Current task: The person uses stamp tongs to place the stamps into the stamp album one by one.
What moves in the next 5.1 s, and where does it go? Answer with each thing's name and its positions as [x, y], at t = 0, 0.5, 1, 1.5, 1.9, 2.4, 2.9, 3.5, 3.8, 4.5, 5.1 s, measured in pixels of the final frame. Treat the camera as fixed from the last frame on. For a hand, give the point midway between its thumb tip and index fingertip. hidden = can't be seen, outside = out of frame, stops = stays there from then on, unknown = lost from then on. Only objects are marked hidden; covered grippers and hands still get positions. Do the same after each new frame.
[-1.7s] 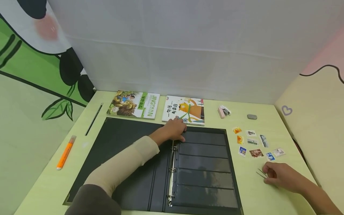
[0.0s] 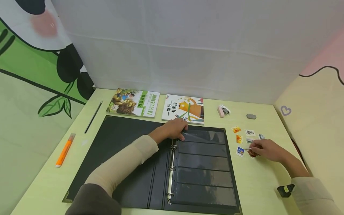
metal stamp tongs: [251, 149] [247, 149] [246, 149] [246, 135] [224, 117] [201, 125] [197, 129] [208, 123] [229, 123] [249, 135] [242, 134]
blue-purple stamp with white border: [240, 151] [238, 153] [237, 155] [237, 141] [214, 122] [195, 132] [192, 137] stops
right hand: [244, 149] [242, 149] [239, 150] [240, 136] [218, 119] [196, 126] [191, 130] [203, 124] [224, 124] [243, 136] [237, 134]

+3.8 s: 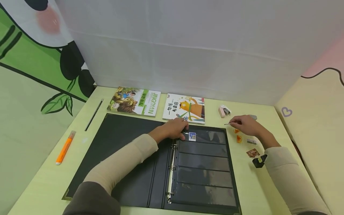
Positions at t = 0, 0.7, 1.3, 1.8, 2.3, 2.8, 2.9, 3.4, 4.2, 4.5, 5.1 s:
metal stamp tongs: [230, 124] [249, 136] [243, 134] [241, 133] [225, 119] [212, 127] [214, 129] [218, 131] [234, 121] [245, 125] [246, 129]
orange-yellow stamp: [239, 139] [239, 139] [236, 142] [235, 141] [217, 125] [206, 134] [208, 136] [210, 138] stops
left hand: [181, 134] [181, 134] [181, 134] [180, 134] [181, 134] [180, 134] [180, 134] [180, 134] [182, 134] [181, 142] [180, 148]
right hand: [224, 124] [244, 136] [238, 134] [235, 133] [220, 120] [207, 127] [209, 129] [213, 132] [228, 122] [240, 125] [241, 130]

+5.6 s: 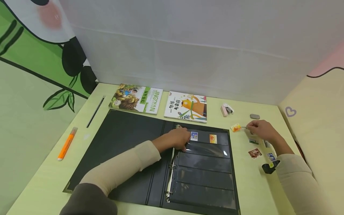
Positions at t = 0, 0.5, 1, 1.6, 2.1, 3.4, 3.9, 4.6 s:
metal stamp tongs: [247, 127] [249, 125] [231, 126] [207, 133] [201, 137] [276, 141] [295, 155] [287, 144]
orange-yellow stamp: [236, 128] [237, 124] [220, 128] [199, 141] [195, 146] stops
pale grey-white stamp: [280, 153] [280, 153] [280, 153] [280, 153] [280, 153] [280, 153] [280, 153] [273, 141]
right hand: [241, 127] [244, 124] [226, 126] [202, 133] [196, 137] [270, 141] [290, 156] [281, 144]

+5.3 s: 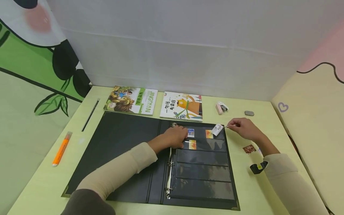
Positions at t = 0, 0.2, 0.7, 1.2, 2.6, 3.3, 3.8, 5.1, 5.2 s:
metal stamp tongs: [228, 127] [219, 130] [213, 135] [212, 134] [257, 140] [256, 144] [243, 133] [195, 144] [195, 144]
pale grey-white stamp: [217, 130] [210, 136] [205, 144] stops
red-brown stamp: [249, 149] [249, 149] [249, 149] [249, 149] [249, 149] [248, 148] [234, 138] [191, 157] [191, 157]
left hand: [180, 143] [180, 143] [180, 143] [180, 143] [180, 153] stops
right hand: [223, 127] [214, 130] [207, 135] [206, 136] [252, 140] [251, 145] [237, 134] [188, 147] [188, 147]

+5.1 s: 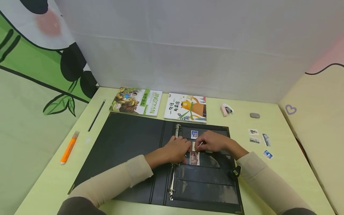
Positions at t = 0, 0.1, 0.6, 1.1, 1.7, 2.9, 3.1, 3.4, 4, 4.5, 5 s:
metal stamp tongs: [198, 146] [199, 146] [210, 139] [266, 143] [278, 154] [271, 149] [273, 150] [269, 152] [252, 140] [219, 143] [212, 141]
bright blue and white stamp: [268, 154] [268, 154] [268, 154] [268, 154] [266, 153] [261, 151] [261, 151] [259, 153] [240, 143] [211, 152] [207, 149]
right hand: [192, 148] [192, 149] [204, 139] [260, 144] [272, 155] [265, 150] [267, 151] [264, 152] [246, 141] [213, 144] [207, 142]

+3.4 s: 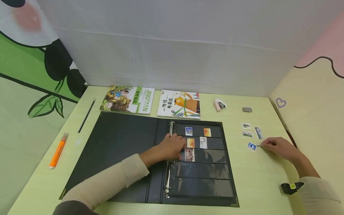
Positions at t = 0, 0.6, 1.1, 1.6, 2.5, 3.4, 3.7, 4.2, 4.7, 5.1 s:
metal stamp tongs: [262, 145] [245, 135] [213, 139] [207, 138] [209, 147] [207, 148] [215, 138] [250, 126] [260, 132] [257, 133]
bright blue and white stamp: [252, 147] [234, 138] [206, 148] [202, 146] [208, 157] stops
left hand: [178, 154] [178, 154] [178, 154] [178, 155] [178, 154] [178, 154] [179, 153] [178, 166] [176, 169] [176, 168]
right hand: [256, 145] [239, 136] [208, 140] [201, 139] [203, 148] [202, 149] [210, 138] [243, 127] [255, 132] [251, 134]

